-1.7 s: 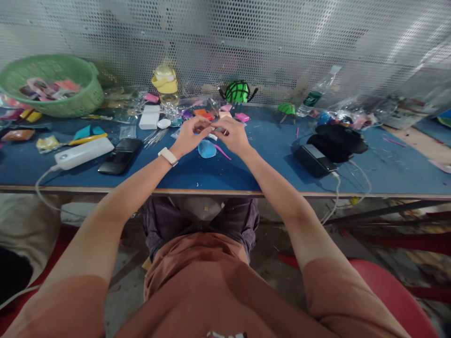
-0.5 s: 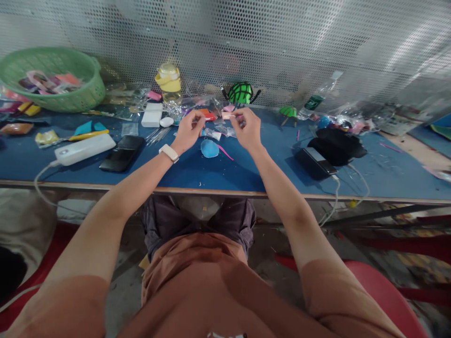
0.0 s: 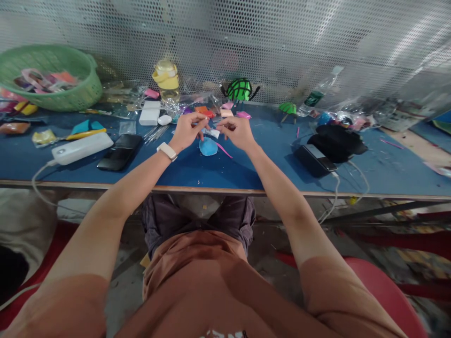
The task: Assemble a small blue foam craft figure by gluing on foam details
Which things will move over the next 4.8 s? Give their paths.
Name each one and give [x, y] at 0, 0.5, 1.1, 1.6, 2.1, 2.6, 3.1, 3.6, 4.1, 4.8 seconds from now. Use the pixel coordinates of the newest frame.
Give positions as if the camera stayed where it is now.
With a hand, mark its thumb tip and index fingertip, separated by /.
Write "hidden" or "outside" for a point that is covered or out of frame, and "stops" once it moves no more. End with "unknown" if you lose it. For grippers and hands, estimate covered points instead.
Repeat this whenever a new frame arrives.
left hand: [211, 117]/[209, 123] [209, 117]/[209, 120] [213, 122]/[206, 127] [211, 127]/[208, 128] [215, 129]/[211, 136] [211, 127]/[213, 133] [215, 130]/[212, 131] [213, 129]/[212, 132] [211, 128]/[214, 131] [209, 127]/[212, 127]

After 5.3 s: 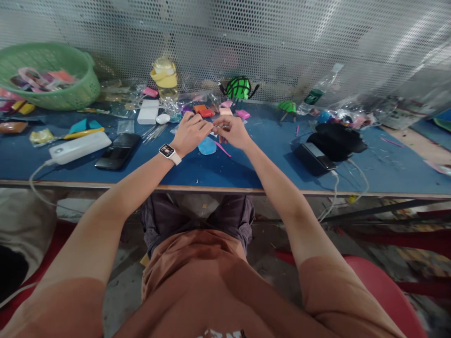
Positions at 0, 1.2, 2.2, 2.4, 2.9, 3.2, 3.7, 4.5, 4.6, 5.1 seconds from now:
left hand: [211, 127]/[210, 131] [214, 129]/[214, 129] [211, 132]/[209, 133] [212, 134]/[207, 133] [208, 127]/[213, 128] [211, 129]/[208, 131] [211, 130]/[210, 132] [212, 133]/[215, 133] [211, 137]/[211, 136] [209, 145]/[208, 147]
right hand: [208, 128]/[213, 127] [213, 128]/[212, 132] [224, 134]/[232, 137] [227, 131]/[239, 137] [228, 137]/[232, 139] [224, 134]/[236, 140] [226, 137]/[229, 141] [226, 148]/[234, 146] [223, 146]/[231, 143] [209, 156]/[203, 135]

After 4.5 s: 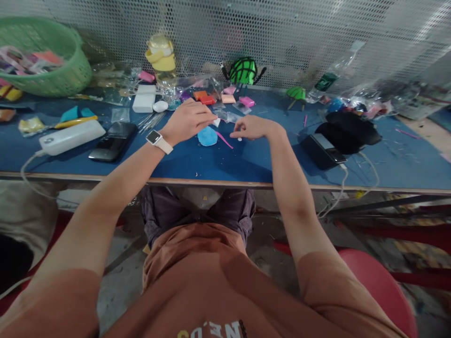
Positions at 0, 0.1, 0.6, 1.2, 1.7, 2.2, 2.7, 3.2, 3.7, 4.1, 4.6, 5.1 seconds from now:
small white foam detail: [240, 139] [240, 139] hidden hidden hidden hidden hidden hidden [205, 136] stops
left hand: [212, 122]/[216, 123] [211, 127]/[212, 126] [209, 135]/[209, 138] [202, 130]/[208, 134] [200, 134]/[204, 134] [202, 137]/[206, 137] [205, 136]/[205, 139] [203, 135]/[205, 136] [197, 134]/[204, 127] [196, 137]/[203, 126] [200, 139]/[204, 125] [204, 139]/[204, 126]
right hand: [228, 140]/[236, 136] [225, 136]/[233, 134] [209, 148]/[203, 125] [204, 146]/[201, 125] [204, 145]/[202, 123] [205, 144]/[203, 124] [203, 145]/[202, 125] [203, 145]/[202, 124] [202, 142]/[202, 124] [200, 139]/[202, 124] [201, 129]/[202, 123] [201, 128]/[202, 124]

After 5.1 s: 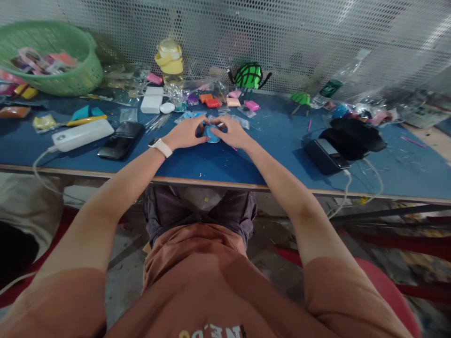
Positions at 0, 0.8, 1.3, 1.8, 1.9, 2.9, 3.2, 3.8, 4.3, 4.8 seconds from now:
left hand: [208, 140]/[209, 127] [206, 136]/[209, 128] [206, 136]/[208, 128] [203, 139]/[209, 128] [206, 141]/[210, 126] [213, 135]/[213, 125] [214, 132]/[214, 130] [214, 128]/[215, 126] [214, 127]/[213, 127] [207, 117]/[204, 115]
right hand: [206, 129]/[207, 126] [205, 139]/[207, 125] [203, 141]/[208, 126] [206, 139]/[207, 126] [208, 133]/[209, 124] [221, 132]/[228, 126] [214, 128]/[220, 124] [213, 125]/[214, 129] [213, 126]/[215, 129] [235, 102]/[234, 115]

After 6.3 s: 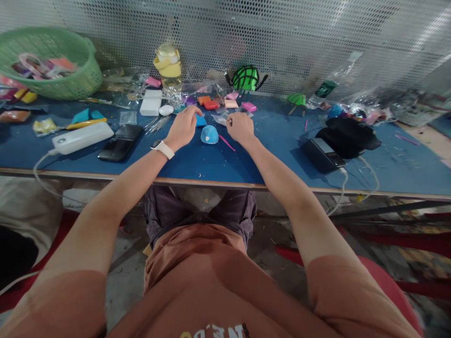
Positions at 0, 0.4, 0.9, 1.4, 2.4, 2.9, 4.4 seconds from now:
clear packet of white foam clay: [221, 120] [211, 112] [200, 117] [204, 121] [203, 124] [204, 125] [181, 122]
left hand: [199, 112]/[201, 118] [213, 123]/[203, 115] [210, 122]/[199, 116] [207, 126]/[201, 123] [208, 127]/[202, 122] [205, 129]/[202, 123] [209, 122]/[219, 105]
right hand: [228, 121]/[226, 124] [212, 114]/[215, 121] [210, 114]/[207, 113] [209, 116]/[208, 117] [205, 125]/[204, 122] [203, 136]/[204, 128] [209, 116]/[209, 119]

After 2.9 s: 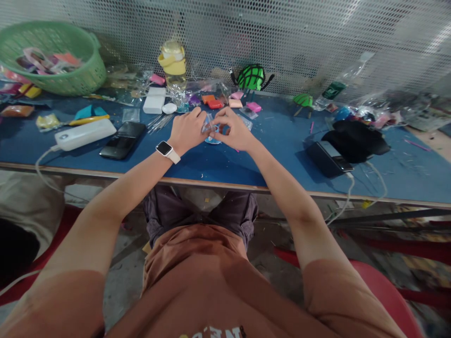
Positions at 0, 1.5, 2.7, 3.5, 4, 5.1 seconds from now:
blue foam dome figure: [213, 136] [213, 136] [212, 114] [213, 113] [212, 112] [214, 102]
clear packet of white foam clay: [207, 125] [185, 120] hidden hidden hidden hidden
small white foam detail: [210, 139] [210, 139] [211, 118] [212, 116] [211, 115] [208, 108]
left hand: [208, 128]/[205, 122] [213, 121]/[224, 104] [213, 125]/[214, 108] [213, 121]/[211, 113] [212, 120]/[210, 113] [210, 109]/[204, 108]
right hand: [207, 135]/[208, 127] [213, 115]/[213, 118] [223, 97]/[224, 111] [223, 97]/[224, 110] [224, 96]/[223, 109] [219, 101]/[221, 112]

